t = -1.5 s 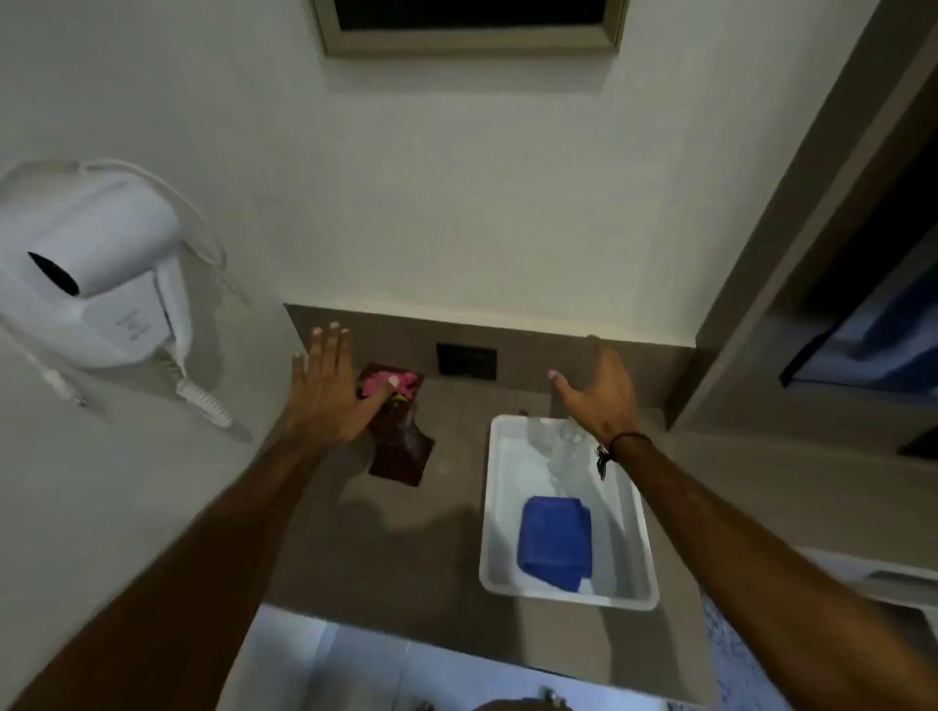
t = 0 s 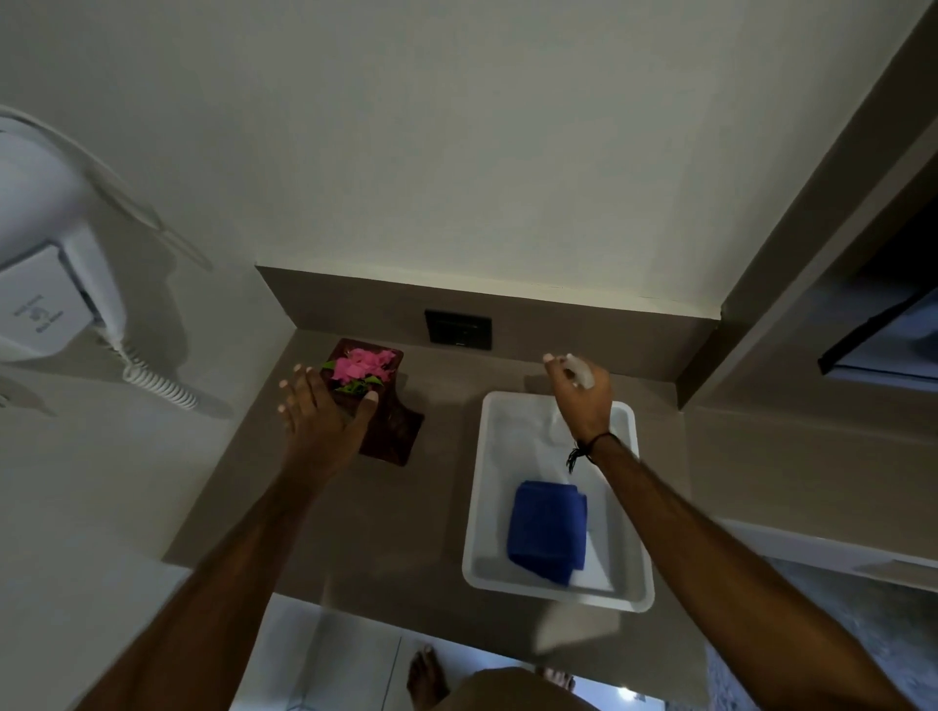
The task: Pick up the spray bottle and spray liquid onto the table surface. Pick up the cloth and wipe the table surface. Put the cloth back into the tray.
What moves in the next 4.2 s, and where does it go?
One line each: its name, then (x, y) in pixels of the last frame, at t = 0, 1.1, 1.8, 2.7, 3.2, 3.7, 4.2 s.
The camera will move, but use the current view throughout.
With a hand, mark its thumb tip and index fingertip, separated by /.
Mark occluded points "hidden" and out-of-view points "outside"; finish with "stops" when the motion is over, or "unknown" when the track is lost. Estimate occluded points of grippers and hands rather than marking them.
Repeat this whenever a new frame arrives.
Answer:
blue cloth: (548, 529) (536, 493) (413, 410) (414, 418) (395, 411) (470, 432) (558, 515)
left hand: (371, 397)/(308, 370) (373, 396)/(307, 374) (374, 400)/(316, 370) (376, 399)/(312, 371) (375, 398)/(311, 371) (423, 403)/(399, 371) (535, 508)/(519, 484)
right hand: (551, 361)/(550, 378) (522, 477)/(541, 478) (407, 435)/(408, 435) (413, 437)/(419, 427) (401, 415)/(397, 409) (476, 419)/(480, 408) (568, 516)/(586, 494)

